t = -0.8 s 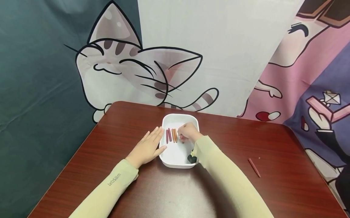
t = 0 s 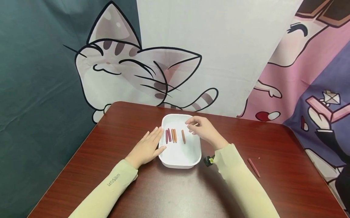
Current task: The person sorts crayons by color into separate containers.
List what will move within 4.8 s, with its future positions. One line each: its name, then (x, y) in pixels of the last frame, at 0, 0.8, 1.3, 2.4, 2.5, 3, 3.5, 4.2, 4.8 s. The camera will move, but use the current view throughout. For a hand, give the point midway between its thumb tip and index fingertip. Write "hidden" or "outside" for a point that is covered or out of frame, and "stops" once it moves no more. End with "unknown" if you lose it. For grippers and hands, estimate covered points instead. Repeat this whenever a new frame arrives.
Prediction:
dark red crayon: (254, 168) hidden hidden (250, 161) (249, 160) (237, 156) (219, 147) (193, 131) (180, 127)
right hand: (187, 125) (226, 149) (246, 157) (251, 163) (250, 162) (236, 152) (217, 143) (192, 126) (179, 123)

